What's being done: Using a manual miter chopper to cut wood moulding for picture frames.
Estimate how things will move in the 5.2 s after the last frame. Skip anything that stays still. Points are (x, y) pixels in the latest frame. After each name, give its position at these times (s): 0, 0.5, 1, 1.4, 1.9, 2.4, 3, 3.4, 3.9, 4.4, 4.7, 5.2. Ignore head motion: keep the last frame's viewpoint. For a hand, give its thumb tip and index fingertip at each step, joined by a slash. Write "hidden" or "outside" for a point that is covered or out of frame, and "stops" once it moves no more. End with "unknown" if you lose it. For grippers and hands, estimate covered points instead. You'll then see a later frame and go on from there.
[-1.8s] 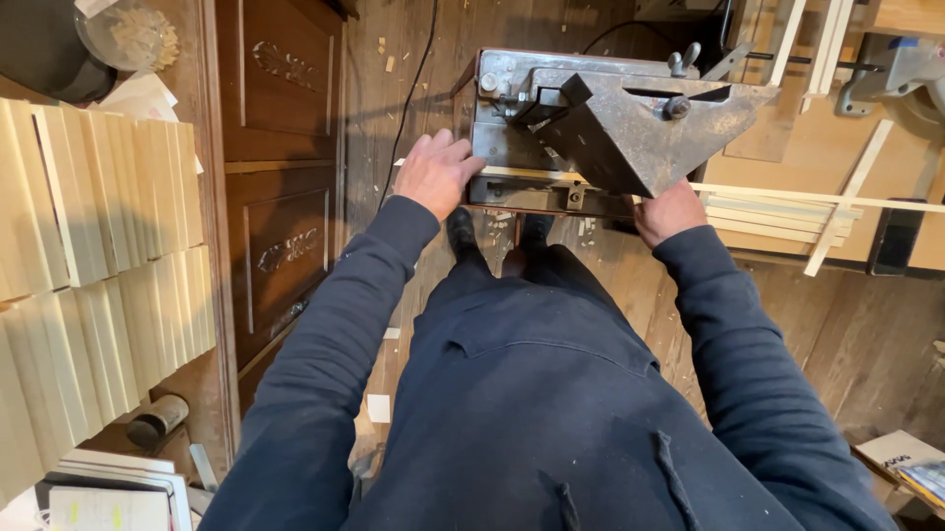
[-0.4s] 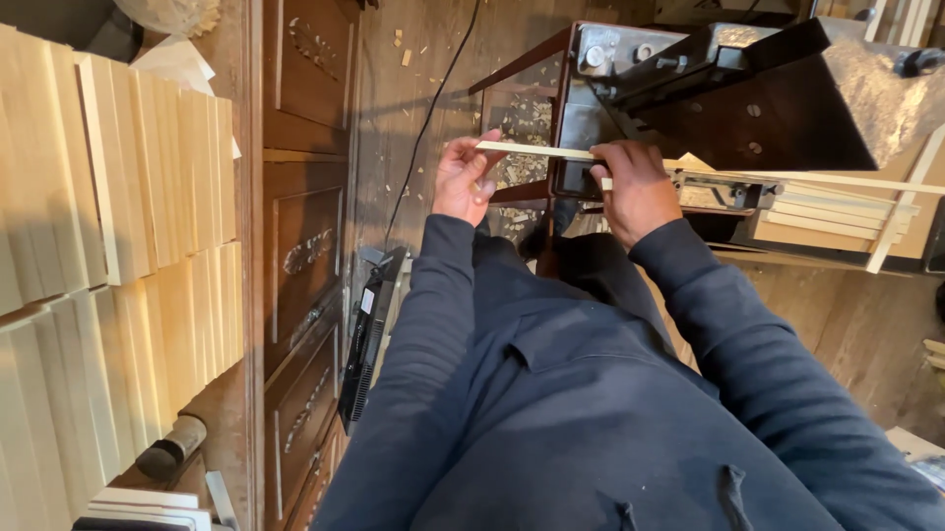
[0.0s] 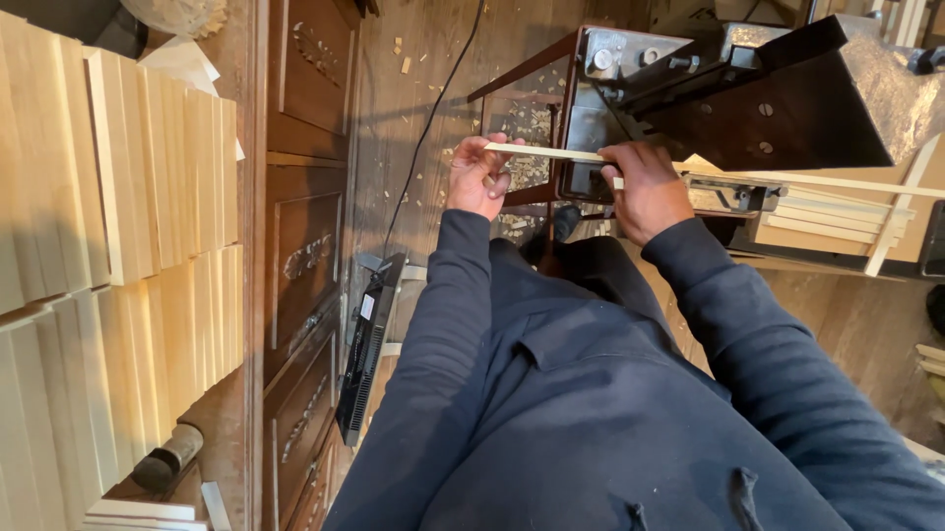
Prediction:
long pale wood moulding strip: (723, 173) (728, 174) (732, 171) (736, 169) (753, 162) (741, 137) (901, 132) (902, 136) (913, 133) (909, 136) (903, 138) (893, 138)
small pale wood block: (617, 183) (620, 182) (623, 180) (629, 177) (637, 170) (645, 155) (642, 159) (624, 177) (616, 186) stops
short wood moulding offcut: hidden hidden hidden hidden hidden (534, 260) (632, 110) (620, 138) stops
left hand: (487, 153)/(481, 145) (485, 150)/(482, 145) (486, 148)/(484, 143) (488, 148)/(484, 141) (489, 206)/(486, 195) (532, 272)/(543, 264) (603, 112)/(620, 102) (599, 133)/(609, 128) (605, 143)/(608, 138) (612, 144)/(611, 137) (605, 147)/(609, 139) (600, 142)/(611, 136)
right hand: (606, 172)/(605, 154) (607, 173)/(606, 154) (611, 171)/(610, 152) (616, 169)/(614, 150) (626, 159)/(624, 140) (644, 153)/(644, 130) (653, 163)/(649, 133) (647, 167)/(648, 140) (639, 183)/(643, 136) stops

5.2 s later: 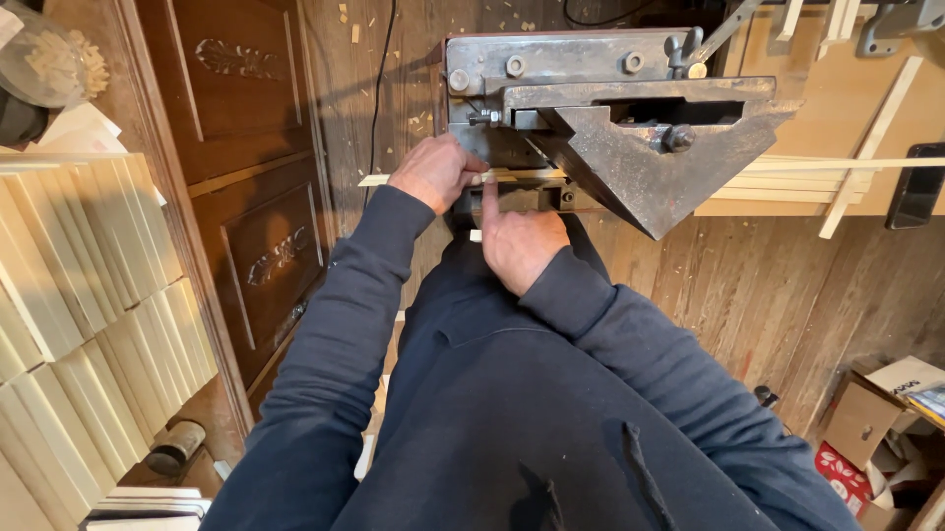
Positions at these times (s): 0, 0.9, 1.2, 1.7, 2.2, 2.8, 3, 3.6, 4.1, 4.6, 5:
long pale wood moulding strip: (756, 164) (748, 170) (741, 180) (608, 198) (574, 207) (714, 194) (719, 178) (789, 174) (785, 174) (819, 174) (818, 172)
small pale wood block: (475, 236) (481, 221) (487, 215) (481, 212) (475, 219) (486, 220) (486, 221) (699, 169) stops
left hand: (471, 175)/(483, 165) (476, 175)/(481, 166) (477, 173)/(484, 164) (298, 173)/(286, 155) (357, 184)/(350, 175) (471, 177)/(474, 164) (473, 179)/(475, 166) (467, 183)/(471, 167) (481, 184)/(483, 166) (509, 186)/(511, 168) (514, 186)/(515, 169)
right hand: (500, 233)/(498, 175) (499, 214)/(487, 173) (499, 217)/(486, 171) (491, 218)/(476, 185) (482, 230)/(470, 192) (494, 230)/(483, 184) (491, 225)/(485, 179) (695, 177)/(701, 149) (681, 171)/(677, 160) (687, 177)/(683, 171) (682, 174)/(689, 182)

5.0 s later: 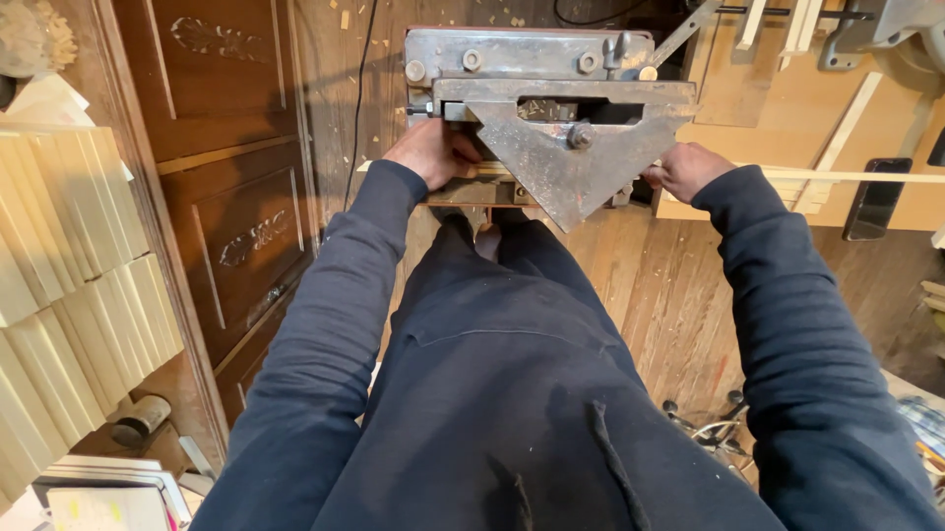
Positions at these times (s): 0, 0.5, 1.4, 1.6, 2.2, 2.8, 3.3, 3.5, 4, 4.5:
long pale wood moulding strip: (768, 173) (765, 175) (763, 178) (764, 178) (748, 175) (712, 173) stops
left hand: (472, 175)/(474, 158) (473, 175)/(476, 156) (475, 176)/(468, 145) (474, 176)/(467, 146) (471, 176)/(464, 147) (470, 173)/(467, 146) (465, 175)/(464, 149) (468, 174)/(463, 144) stops
right hand: (644, 171)/(653, 180) (638, 172)/(653, 178) (657, 176)/(646, 168) (660, 177)/(648, 167) (643, 156)/(644, 141) (593, 179)/(590, 162) (583, 176)/(593, 155) (591, 170)/(598, 152) (590, 170)/(594, 152) (581, 185)/(580, 170)

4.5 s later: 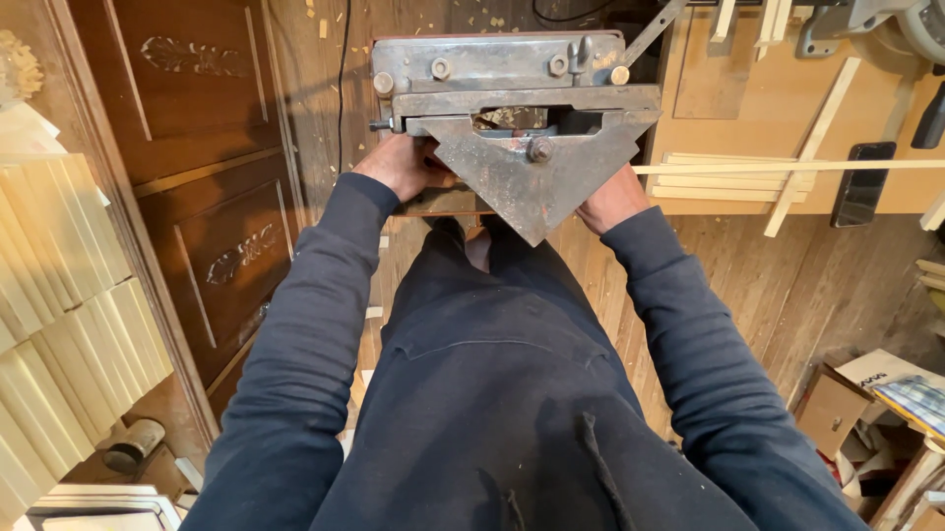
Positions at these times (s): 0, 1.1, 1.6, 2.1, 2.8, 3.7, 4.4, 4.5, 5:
long pale wood moulding strip: (694, 168) (692, 167) (689, 167) (667, 165) (660, 170) (664, 160) stops
right hand: (565, 186)/(563, 171) (560, 182)/(560, 163) (553, 186)/(553, 164) (551, 181)/(569, 145) (551, 185)/(555, 158) (560, 179)/(562, 154) stops

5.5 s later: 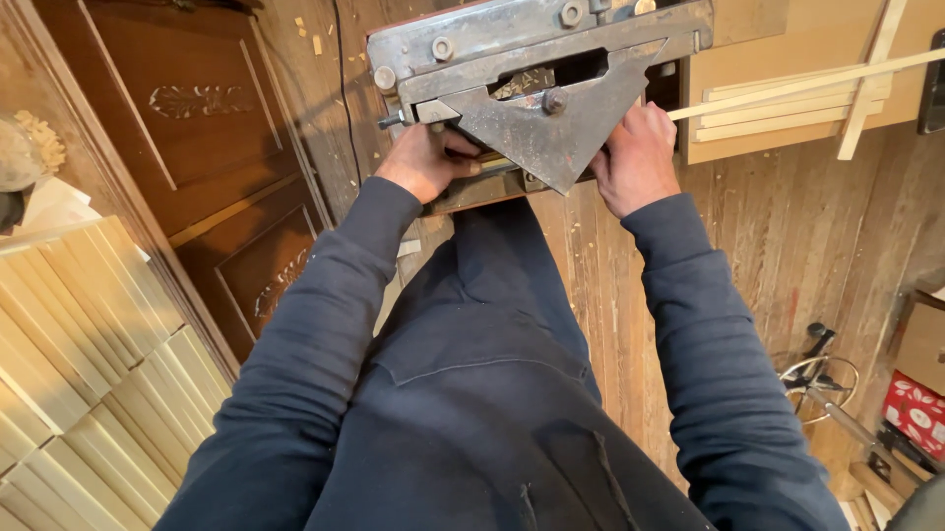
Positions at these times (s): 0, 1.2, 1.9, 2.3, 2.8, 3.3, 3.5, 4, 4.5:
long pale wood moulding strip: (701, 108) (715, 101) (692, 109) (699, 107) (698, 113) (702, 115) (713, 116) (755, 64) (714, 81)
right hand: (591, 151)/(588, 124) (583, 146)/(592, 130) (581, 148)/(582, 118) (587, 149)/(590, 130) (586, 150)/(585, 119) (604, 162)/(586, 127) (592, 145)/(583, 117) (637, 110)/(631, 92) (630, 162)/(650, 168)

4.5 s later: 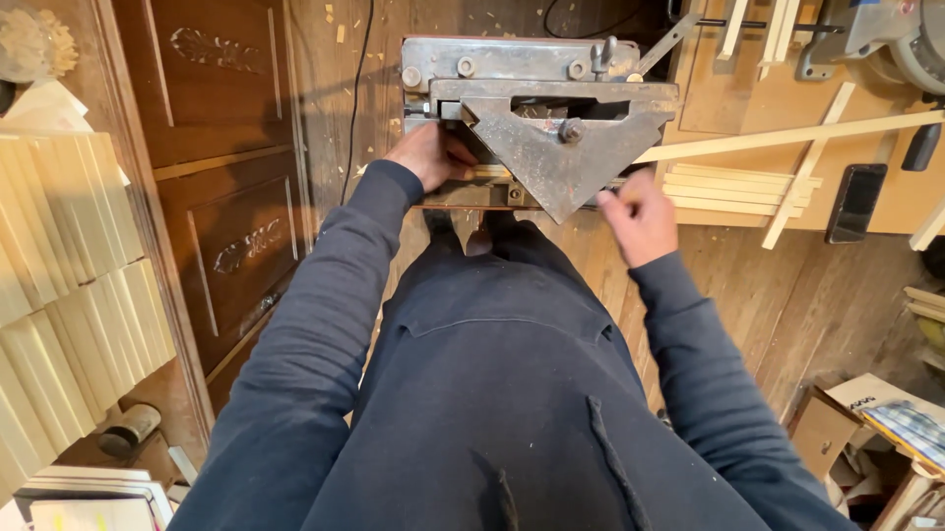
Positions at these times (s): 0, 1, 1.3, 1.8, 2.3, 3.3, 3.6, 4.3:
long pale wood moulding strip: (687, 149) (691, 148) (689, 148) (689, 148) (686, 148) (687, 149) (690, 150) (565, 183)
small pale wood block: hidden hidden hidden hidden hidden (477, 215) (475, 213) (455, 213)
left hand: (467, 176)/(469, 162) (475, 179)/(475, 161) (476, 178)/(476, 161) (473, 177)/(476, 157) (473, 174)/(473, 150) (476, 174)/(476, 155) (474, 167)/(464, 148) (368, 180)/(361, 164)
right hand: (606, 199)/(622, 209) (526, 203)/(518, 200) (526, 203)/(518, 201) (532, 207)/(518, 198) (532, 210)/(517, 194) (472, 207)/(485, 149) (467, 201)/(482, 155) (449, 206)/(451, 171)

